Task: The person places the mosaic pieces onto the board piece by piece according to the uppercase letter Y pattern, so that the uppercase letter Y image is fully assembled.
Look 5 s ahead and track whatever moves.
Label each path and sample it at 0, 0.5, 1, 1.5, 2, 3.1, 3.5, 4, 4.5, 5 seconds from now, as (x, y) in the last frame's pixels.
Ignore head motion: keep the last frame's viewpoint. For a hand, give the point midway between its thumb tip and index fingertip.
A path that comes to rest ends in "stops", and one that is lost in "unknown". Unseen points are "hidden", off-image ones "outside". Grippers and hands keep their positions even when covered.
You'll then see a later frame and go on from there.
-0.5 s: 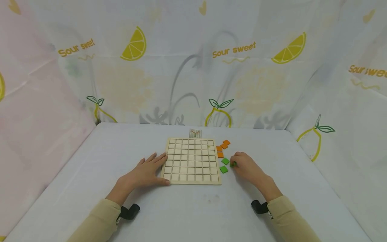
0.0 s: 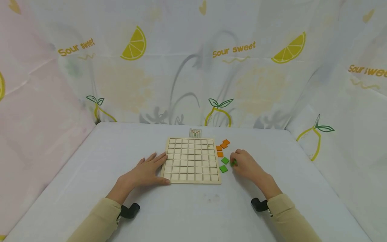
green square tile: (233, 163) (228, 162) (222, 161) (213, 162) (206, 163) (193, 167) stops
right hand: (231, 167) (224, 164) (217, 164) (210, 166) (202, 167) (190, 171) (188, 172) (186, 172) (190, 171) (197, 170)

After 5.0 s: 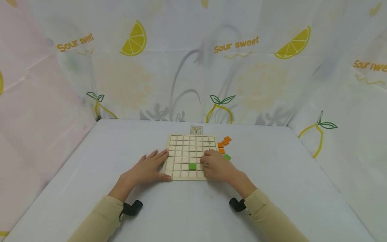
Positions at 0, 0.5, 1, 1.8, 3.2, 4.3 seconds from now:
green square tile: (225, 165) (225, 165) (225, 165) (226, 167) (206, 161) (194, 160)
right hand: (199, 167) (208, 166) (217, 166) (225, 170) (205, 163) (191, 162)

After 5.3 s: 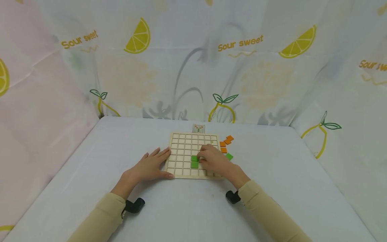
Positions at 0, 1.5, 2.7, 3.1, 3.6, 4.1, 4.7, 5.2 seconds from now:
green square tile: (229, 157) (229, 157) (233, 157) (229, 156) (223, 155) (216, 155) (207, 153) (199, 151)
right hand: (196, 161) (221, 161) (229, 160) (225, 159) (219, 159) (213, 158) (203, 156) (195, 153)

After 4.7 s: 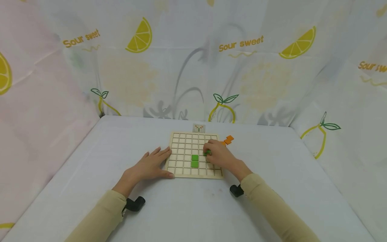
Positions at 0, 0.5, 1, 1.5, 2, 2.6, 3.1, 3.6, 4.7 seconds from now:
green square tile: (207, 153) (199, 150) (195, 151) stops
right hand: (203, 155) (195, 153) (192, 153) (192, 153) (192, 153) (202, 153) (216, 152) (220, 154) (220, 153)

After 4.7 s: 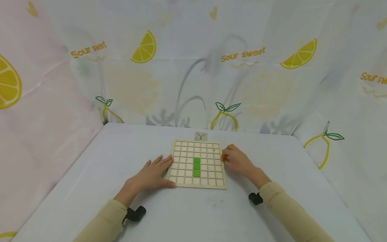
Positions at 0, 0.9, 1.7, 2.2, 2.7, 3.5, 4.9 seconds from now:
orange square tile: (224, 159) (214, 155) (205, 153) (198, 151) (192, 149) (186, 147) (184, 148)
right hand: (222, 161) (212, 158) (201, 155) (193, 154) (188, 152) (182, 150) (181, 148)

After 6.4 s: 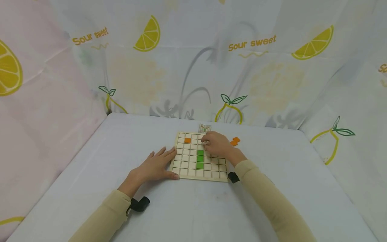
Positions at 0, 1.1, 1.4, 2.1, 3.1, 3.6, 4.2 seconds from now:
right hand: (200, 144) (217, 147) (220, 146) (226, 148) stops

